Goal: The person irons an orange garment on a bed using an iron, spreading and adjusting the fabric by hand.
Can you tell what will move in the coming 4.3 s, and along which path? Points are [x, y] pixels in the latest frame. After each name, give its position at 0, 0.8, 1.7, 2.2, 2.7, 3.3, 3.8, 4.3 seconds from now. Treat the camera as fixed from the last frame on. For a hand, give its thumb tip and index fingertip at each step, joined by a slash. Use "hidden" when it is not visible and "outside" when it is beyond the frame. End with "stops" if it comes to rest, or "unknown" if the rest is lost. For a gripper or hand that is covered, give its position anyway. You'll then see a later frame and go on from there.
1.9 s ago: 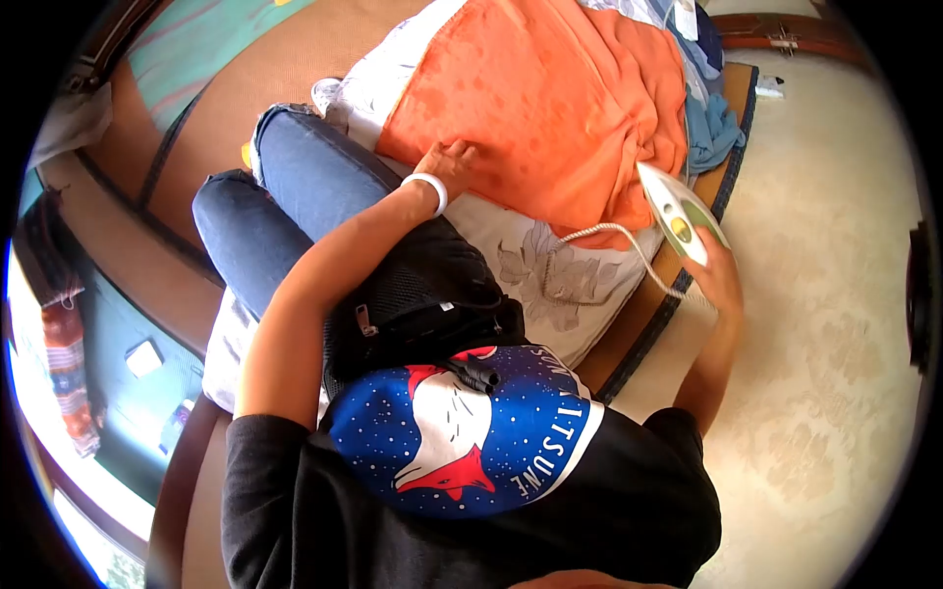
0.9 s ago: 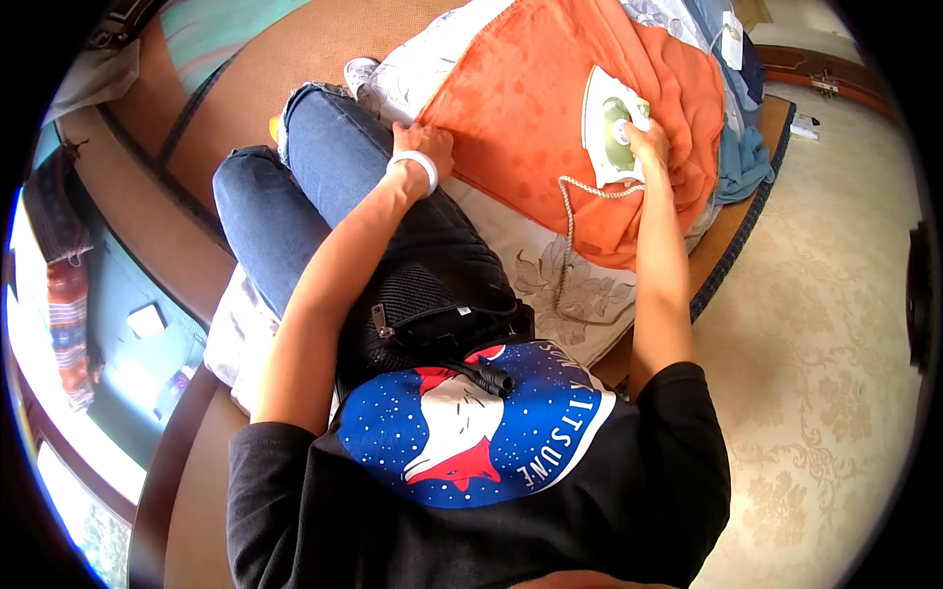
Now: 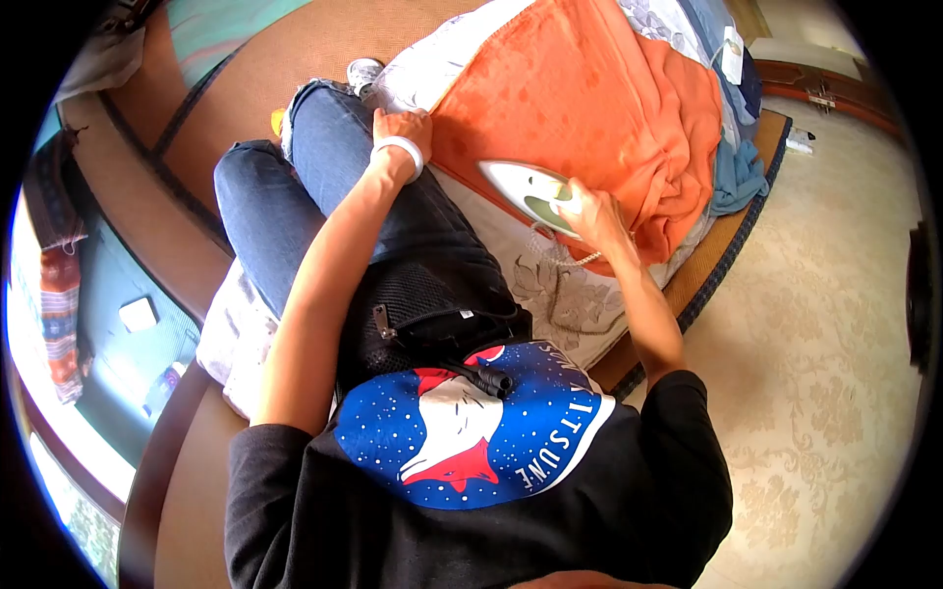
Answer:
white and green steam iron: [541, 197] [598, 164] [579, 127] [539, 193] [592, 124] [610, 99] [570, 189] [610, 151]
right hand: [560, 205]/[571, 188] [625, 149]/[615, 159] [608, 105]/[598, 111] [564, 178]/[556, 185] [615, 104]/[607, 112] [632, 78]/[623, 88] [594, 179]/[585, 187] [633, 134]/[626, 145]

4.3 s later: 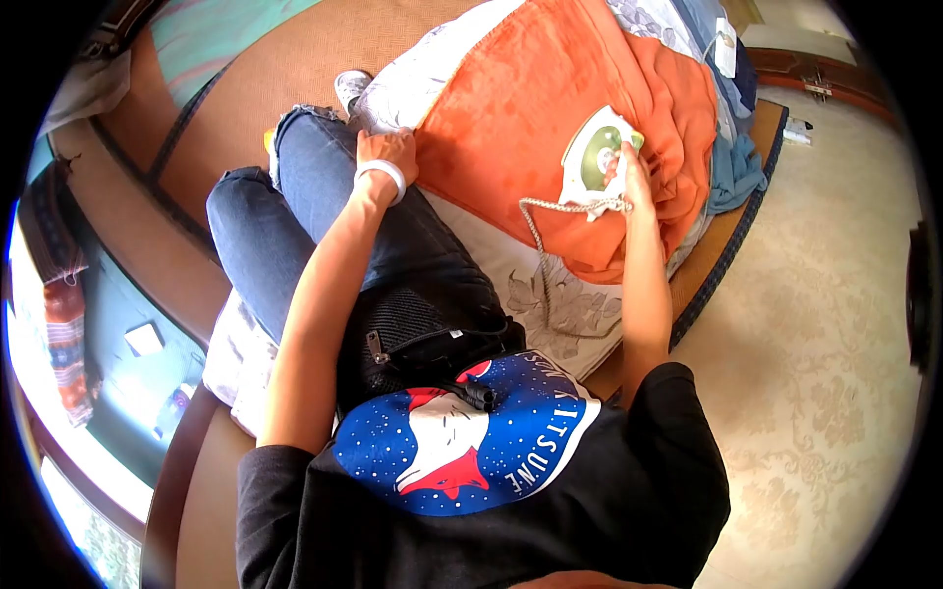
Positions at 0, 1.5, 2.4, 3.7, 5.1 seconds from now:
white and green steam iron: [601, 161] [595, 122] [557, 41] [522, 86] [559, 103]
right hand: [625, 142]/[617, 153] [623, 101]/[614, 112] [578, 10]/[570, 18] [538, 56]/[535, 69] [580, 82]/[577, 93]

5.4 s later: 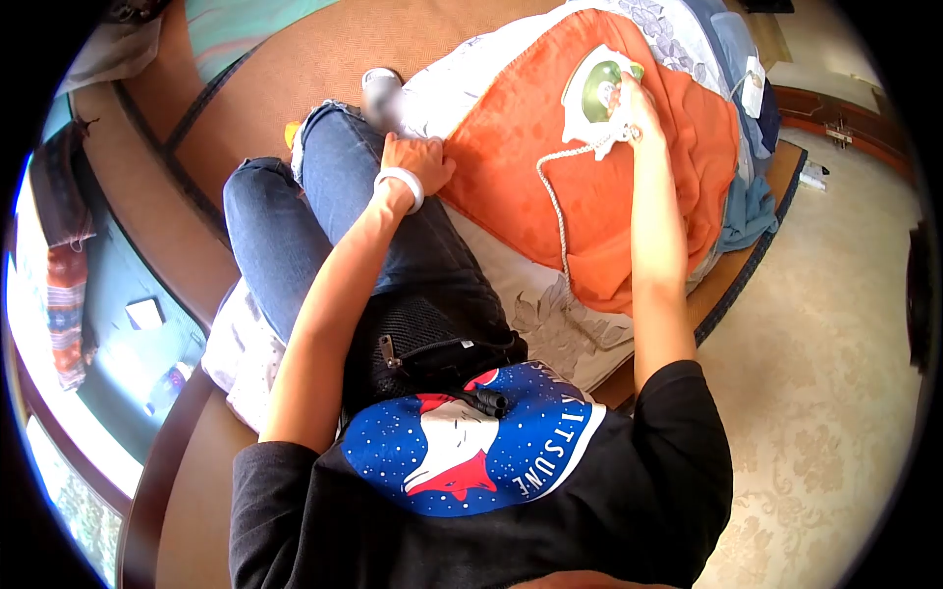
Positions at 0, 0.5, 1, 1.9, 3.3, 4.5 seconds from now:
white and green steam iron: [601, 97] [572, 118] [495, 183] [533, 105] [529, 105] [529, 218]
left hand: [446, 158]/[432, 152] [437, 147]/[431, 148] [438, 149]/[430, 148] [432, 147]/[429, 149] [428, 151]/[426, 152] [423, 160]/[422, 155]
right hand: [622, 71]/[618, 83] [597, 91]/[589, 103] [511, 166]/[510, 167] [559, 72]/[548, 84] [552, 70]/[541, 82] [536, 241]/[548, 226]

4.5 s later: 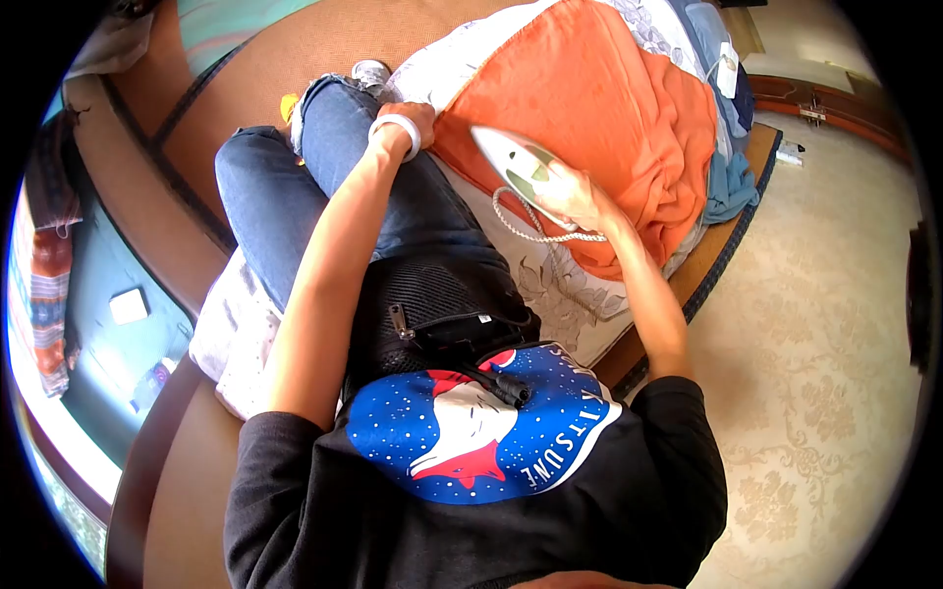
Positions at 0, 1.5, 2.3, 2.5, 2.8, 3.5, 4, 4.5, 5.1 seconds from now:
white and green steam iron: [530, 175] [493, 177] [492, 177] [492, 175] [496, 174] [507, 157] [498, 168] [523, 139] [518, 134]
right hand: [539, 196]/[549, 183] [501, 191]/[512, 174] [500, 192]/[513, 175] [500, 189]/[512, 173] [501, 184]/[512, 168] [511, 164]/[523, 157] [501, 176]/[516, 170] [524, 133]/[535, 136] [523, 126]/[527, 132]

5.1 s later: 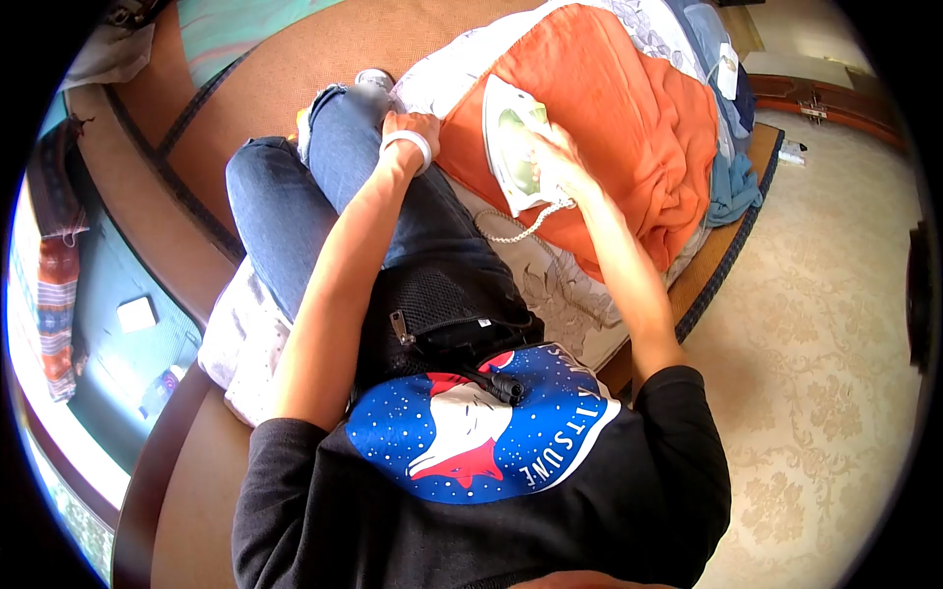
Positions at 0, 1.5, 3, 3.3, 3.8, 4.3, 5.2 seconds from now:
white and green steam iron: [520, 143] [569, 74] [607, 86] [611, 82] [613, 60] stops
right hand: [525, 135]/[529, 140] [580, 58]/[578, 64] [617, 79]/[621, 74] [621, 74]/[626, 68] [620, 47]/[625, 48] stops

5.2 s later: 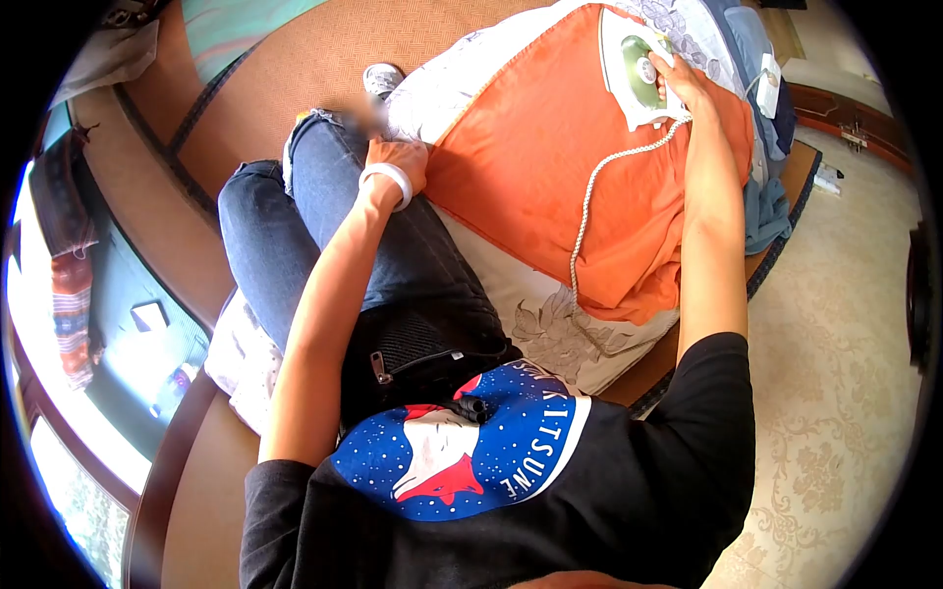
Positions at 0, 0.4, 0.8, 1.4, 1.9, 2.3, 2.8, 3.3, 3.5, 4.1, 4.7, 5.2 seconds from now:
white and green steam iron: [639, 71] [640, 70] [641, 69] [640, 69] [640, 69] [639, 69] [652, 105] [655, 187] [636, 184] [639, 136] [632, 144] [593, 210]
right hand: [649, 55]/[650, 61] [649, 54]/[650, 62] [649, 53]/[652, 64] [649, 54]/[652, 63] [648, 54]/[651, 63] [647, 55]/[650, 62] [660, 93]/[663, 102] [667, 176]/[666, 183] [658, 177]/[652, 181] [650, 126]/[649, 128] [646, 130]/[641, 132] [607, 206]/[608, 211]

